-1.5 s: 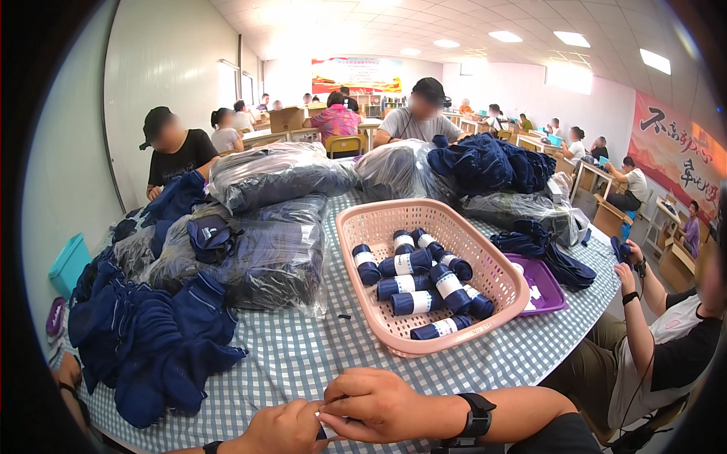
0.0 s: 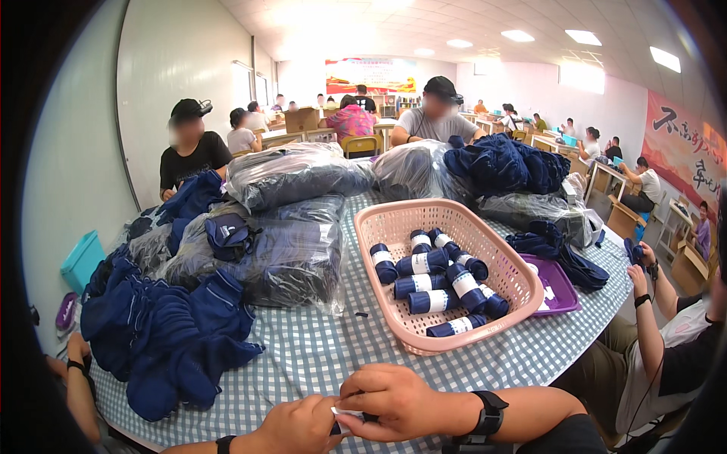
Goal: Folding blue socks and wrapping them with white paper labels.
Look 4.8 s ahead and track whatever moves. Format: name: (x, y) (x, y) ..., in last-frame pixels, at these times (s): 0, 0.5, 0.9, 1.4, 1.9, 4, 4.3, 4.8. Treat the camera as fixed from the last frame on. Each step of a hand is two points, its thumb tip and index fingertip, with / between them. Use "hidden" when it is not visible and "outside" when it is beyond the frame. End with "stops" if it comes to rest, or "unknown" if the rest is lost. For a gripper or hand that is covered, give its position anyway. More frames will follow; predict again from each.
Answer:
rolled blue socks with white label: (344, 422) (342, 422) (343, 419) (345, 417) (349, 414) (344, 389) stops
left hand: (348, 430)/(341, 404) (350, 431)/(339, 404) (351, 432)/(338, 401) (352, 433)/(339, 400) (348, 430)/(337, 403) (359, 412)/(346, 386) stops
right hand: (342, 418)/(341, 408) (341, 415)/(343, 406) (342, 411)/(344, 402) (343, 407)/(347, 399) (427, 350)/(429, 344) (356, 405)/(345, 367) stops

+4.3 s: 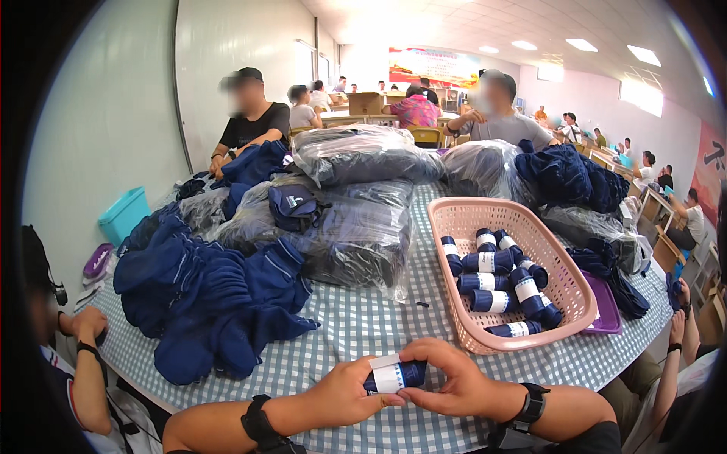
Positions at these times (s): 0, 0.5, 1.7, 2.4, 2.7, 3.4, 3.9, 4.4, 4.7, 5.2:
right hand: (403, 393)/(401, 356) (404, 393)/(400, 360) (407, 398)/(398, 369) (407, 400)/(400, 367) (406, 403)/(398, 369) (406, 402)/(400, 373) (406, 403)/(398, 373) (406, 409)/(394, 380) stops

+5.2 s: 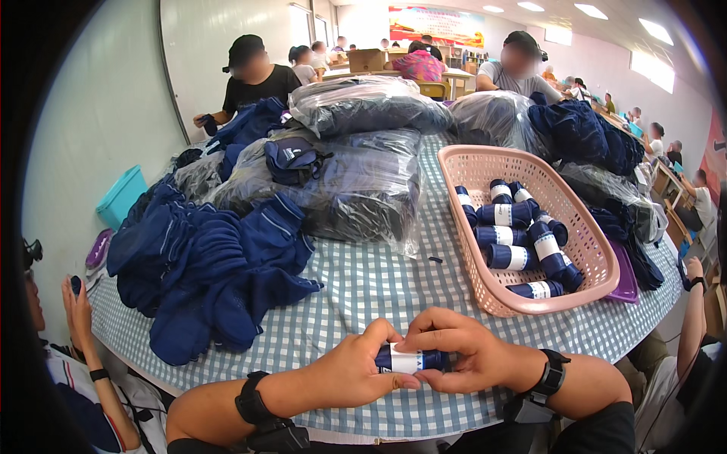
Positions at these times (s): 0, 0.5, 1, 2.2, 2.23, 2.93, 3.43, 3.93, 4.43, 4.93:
rolled blue socks with white label: (410, 359) (409, 358) (408, 357) (402, 338) (402, 338) (388, 340) (393, 336) (399, 330) (416, 318) (416, 345)
left hand: (419, 384)/(397, 346) (419, 384)/(397, 346) (418, 384)/(399, 349) (406, 366)/(404, 325) (406, 365)/(405, 325) (403, 369)/(389, 321) (395, 363)/(392, 319) (389, 357)/(393, 308) (392, 344)/(384, 298) (402, 375)/(387, 333)
right hand: (421, 382)/(401, 348) (420, 380)/(399, 351) (419, 379)/(397, 355) (420, 362)/(409, 324) (421, 362)/(409, 324) (418, 356)/(405, 342) (421, 343)/(425, 322) (419, 348)/(414, 311) (431, 337)/(433, 300) (423, 369)/(429, 323)

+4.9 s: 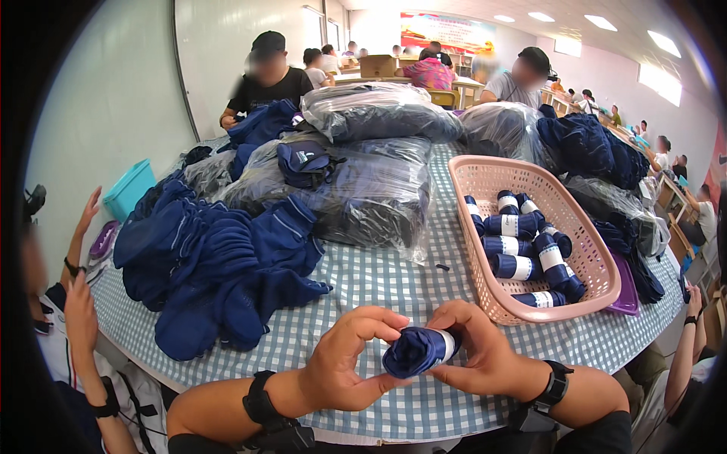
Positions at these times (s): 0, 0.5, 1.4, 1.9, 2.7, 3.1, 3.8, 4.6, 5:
rolled blue socks with white label: (420, 350) (422, 349) (532, 232) (487, 229) stops
navy blue sock: hidden hidden hidden hidden (309, 283) (319, 289) (313, 288) (346, 311) (411, 339)
navy blue sock: hidden hidden hidden hidden hidden hidden (312, 294) (330, 327) (345, 303)
left hand: (406, 378)/(394, 336) (397, 389)/(405, 325) (389, 341)/(422, 327) (382, 326)/(374, 301) (314, 296)/(316, 289) (316, 294)/(319, 293) (297, 298)/(300, 272) (322, 328)/(319, 303) (365, 376)/(375, 350)
right hand: (427, 374)/(435, 328) (430, 371)/(434, 332) (559, 261)/(571, 206) (440, 392)/(443, 385) (422, 388)/(427, 398) (432, 375)/(432, 391) (343, 342)/(342, 324) (374, 321)/(378, 301) (447, 329)/(451, 284)

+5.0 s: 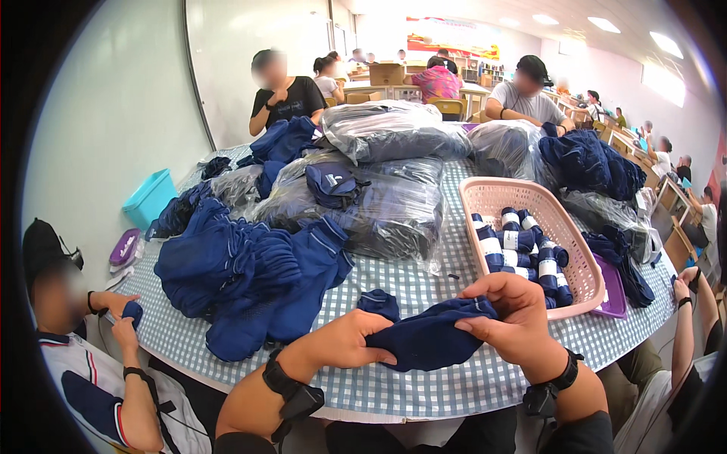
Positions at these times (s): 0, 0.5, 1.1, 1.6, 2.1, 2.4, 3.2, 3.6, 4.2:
navy blue sock: (432, 334) (481, 334) (449, 355) (446, 353) (450, 355) (469, 349) (471, 320) (469, 329) (478, 332)
navy blue sock: (377, 306) (367, 327) stops
left hand: (393, 365)/(401, 344) (396, 358)/(417, 317) (437, 360)/(449, 325) (434, 341)/(441, 322) (443, 353)/(447, 335) (457, 359)/(463, 335) (469, 351)/(466, 316) (462, 347)/(460, 325) (456, 325)/(446, 293)
right hand: (459, 324)/(462, 293) (485, 333)/(484, 299) (460, 359)/(475, 338) (464, 352)/(475, 330) (464, 352)/(470, 324) (479, 349)/(484, 320) (490, 325)/(508, 310) (484, 339)/(493, 316) (501, 329)/(506, 305)

